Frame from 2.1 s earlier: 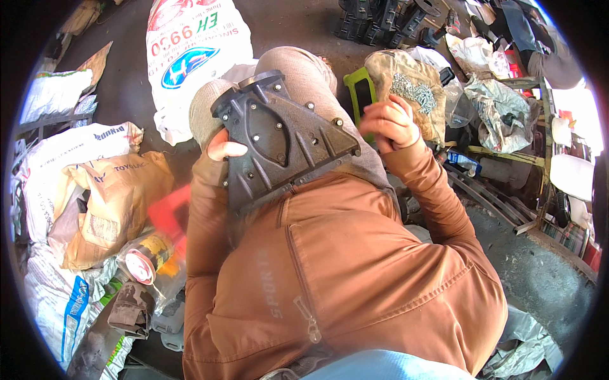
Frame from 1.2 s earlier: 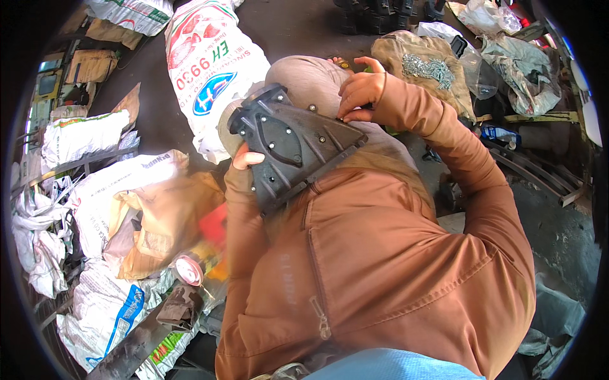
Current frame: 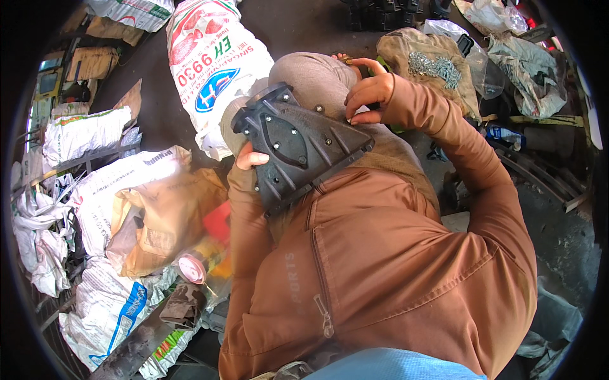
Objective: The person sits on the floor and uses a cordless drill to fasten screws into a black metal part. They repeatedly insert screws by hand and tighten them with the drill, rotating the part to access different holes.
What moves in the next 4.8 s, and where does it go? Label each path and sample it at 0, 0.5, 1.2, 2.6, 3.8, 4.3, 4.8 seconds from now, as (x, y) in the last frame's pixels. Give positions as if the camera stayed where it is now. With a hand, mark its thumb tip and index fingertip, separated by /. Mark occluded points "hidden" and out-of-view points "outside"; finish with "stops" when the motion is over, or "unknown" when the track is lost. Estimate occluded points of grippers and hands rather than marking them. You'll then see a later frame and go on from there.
black triangular flanged metal part: (293, 144) (295, 144) (295, 145) (290, 141) (322, 147) (272, 156) (265, 150)
black and red cordless drill: (469, 138) (469, 138) (469, 138) (469, 138) (509, 151) (335, 97) (312, 73)
left hand: (262, 156)/(282, 128) (264, 156)/(280, 129) (261, 155)/(282, 128) (270, 136)/(267, 125) (301, 125)/(311, 106) (260, 133)/(244, 123) (238, 124)/(241, 114)
right hand: (357, 123)/(353, 119) (372, 119)/(350, 118) (357, 120)/(352, 115) (422, 170)/(421, 170) (476, 163)/(474, 139) (408, 137)/(380, 95) (381, 110)/(357, 87)

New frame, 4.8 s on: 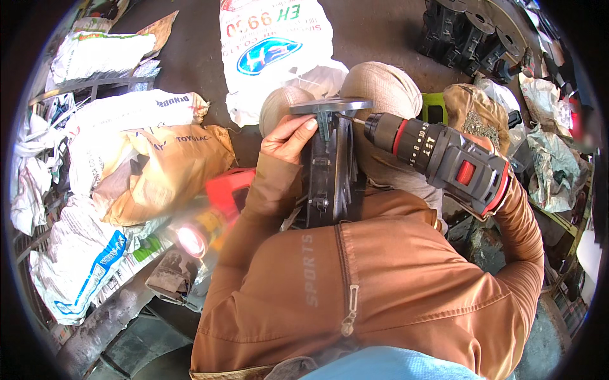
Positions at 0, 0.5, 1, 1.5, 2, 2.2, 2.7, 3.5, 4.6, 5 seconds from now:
black triangular flanged metal part: (329, 163) (325, 162) (324, 162) (323, 158) (323, 159) (323, 159) (323, 160) (323, 156) stops
black and red cordless drill: (445, 160) (430, 144) (428, 145) (427, 141) (427, 142) (425, 140) (425, 140) (420, 115) (412, 94) (433, 137)
left hand: (310, 125)/(315, 113) (305, 124)/(313, 118) (303, 125)/(312, 118) (302, 122)/(310, 115) (302, 122)/(311, 115) (303, 122)/(310, 116) (303, 123)/(310, 116) (306, 122)/(311, 115) (306, 120)/(314, 116) (296, 135)/(298, 122)
right hand: (449, 180)/(439, 149) (444, 165)/(428, 140) (439, 167)/(428, 137) (437, 167)/(425, 140) (436, 162)/(423, 136) (436, 163)/(423, 136) (438, 162)/(427, 136) (437, 118)/(417, 97) (437, 81)/(414, 63) (442, 149)/(433, 128)

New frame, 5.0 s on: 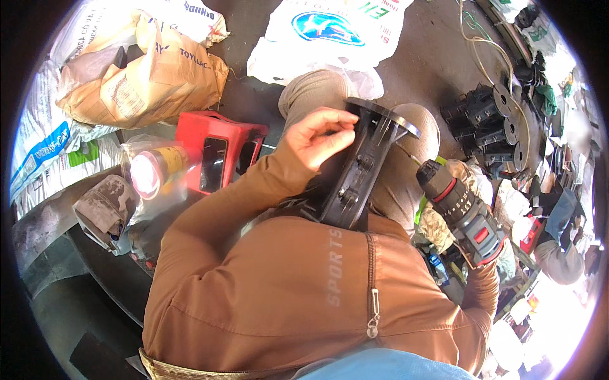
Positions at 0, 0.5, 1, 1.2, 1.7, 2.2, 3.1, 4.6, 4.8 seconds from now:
black and red cordless drill: (462, 214) (450, 235) (451, 224) (448, 220) (447, 218) (455, 244) (435, 263) (436, 255) (437, 255)
left hand: (349, 134)/(358, 123) (348, 162)/(355, 152) (346, 160)/(349, 152) (344, 159)/(347, 150) (341, 161)/(346, 151) (336, 160)/(346, 145) (334, 193)/(341, 186) (328, 199)/(331, 186) (329, 199)/(331, 186)
right hand: (444, 216)/(448, 196) (434, 245)/(440, 220) (450, 219)/(452, 194) (458, 207)/(455, 182) (457, 207)/(456, 185) (450, 238)/(454, 210) (437, 257)/(436, 229) (445, 239)/(440, 216) (446, 239)/(442, 216)

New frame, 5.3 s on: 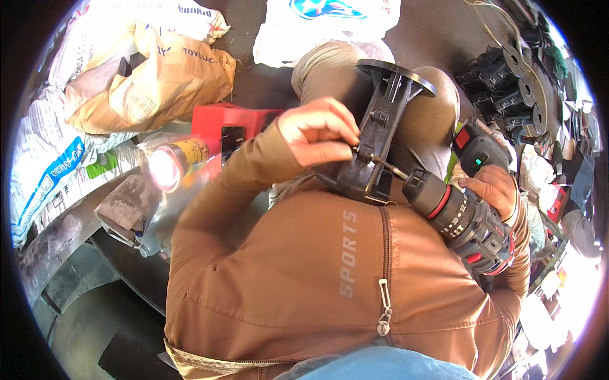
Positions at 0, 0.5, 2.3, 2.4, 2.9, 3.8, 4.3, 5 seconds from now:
black triangular flanged metal part: (376, 135) (375, 136) (346, 145) (345, 144) (345, 131) (348, 132) stops
black and red cordless drill: (466, 218) (489, 232) (432, 217) (427, 216) (426, 208) (460, 194) (455, 186) (458, 183)
left hand: (347, 154)/(351, 145) (403, 145)/(392, 121) (327, 157)/(339, 117) (329, 156)/(339, 116) (327, 146)/(339, 115) (330, 140)/(341, 111) (329, 143)/(344, 114) (331, 141)/(347, 105)
right hand: (471, 210)/(465, 180) (477, 244)/(482, 222) (426, 234)/(425, 204) (429, 233)/(428, 200) (451, 213)/(449, 177) (453, 220)/(455, 187) (450, 217)/(452, 180) (471, 186)/(469, 156)

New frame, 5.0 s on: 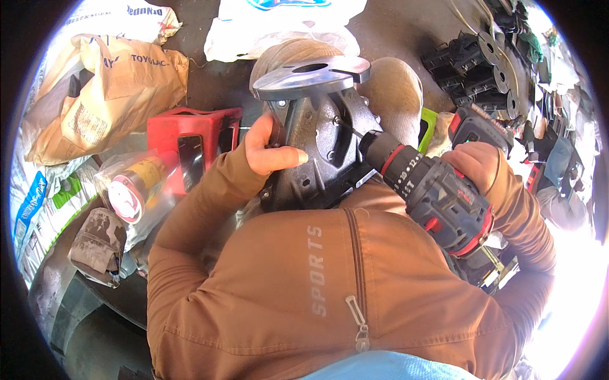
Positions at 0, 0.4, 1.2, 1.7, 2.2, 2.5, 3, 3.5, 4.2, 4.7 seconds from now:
black triangular flanged metal part: (314, 138) (313, 137) (313, 144) (306, 145) (303, 144) (302, 144) (302, 145) (302, 142) (306, 142) (355, 98)
black and red cordless drill: (436, 192) (438, 180) (436, 181) (424, 162) (418, 174) (420, 177) (427, 174) (425, 173) (427, 158) (486, 225)
left hand: (296, 158)/(310, 110) (293, 159)/(309, 107) (294, 140)/(295, 99) (286, 125)/(294, 103) (276, 124)/(298, 118) (284, 128)/(302, 109) (292, 127)/(306, 110) (293, 130)/(303, 113) (295, 128)/(306, 111) (375, 173)/(401, 157)
right hand: (449, 194)/(448, 165) (461, 176)/(453, 143) (437, 203)/(433, 180) (429, 191)/(419, 165) (422, 218)/(419, 168) (434, 237)/(435, 174) (436, 224)/(426, 168) (438, 183)/(427, 158) (444, 179)/(437, 145) (452, 240)/(466, 207)

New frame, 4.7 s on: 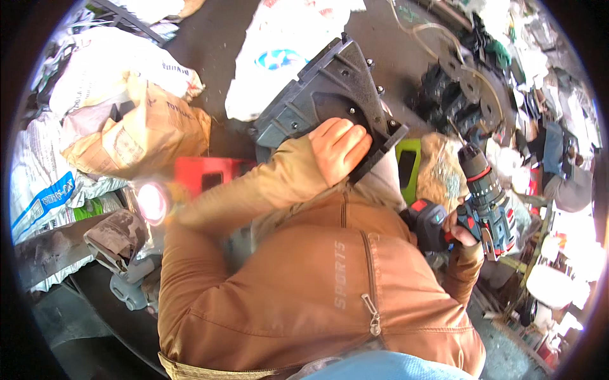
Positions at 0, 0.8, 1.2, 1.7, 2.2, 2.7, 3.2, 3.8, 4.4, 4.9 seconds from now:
black triangular flanged metal part: (325, 104) (347, 140) (378, 152) (373, 156) (356, 141) (342, 125) (352, 154) (337, 137) (342, 133) (342, 131)
black and red cordless drill: (481, 204) (470, 204) (465, 206) (463, 220) (468, 220) (468, 217) (452, 204) (448, 184) (438, 174) (429, 164)
left hand: (353, 159)/(366, 137) (322, 125)/(316, 97) (387, 116)/(395, 109) (435, 152)/(438, 153) (379, 73)/(377, 77) (387, 174)/(388, 148) (329, 196)/(312, 173) (332, 202)/(312, 187) (307, 138)/(308, 121) (325, 115)/(327, 105)
right hand: (452, 230)/(457, 197) (442, 229)/(442, 204) (436, 230)/(442, 200) (432, 236)/(440, 215) (440, 240)/(446, 208) (441, 235)/(445, 203) (429, 225)/(435, 202) (431, 207)/(434, 181) (435, 193)/(432, 169) (427, 158)/(418, 143)

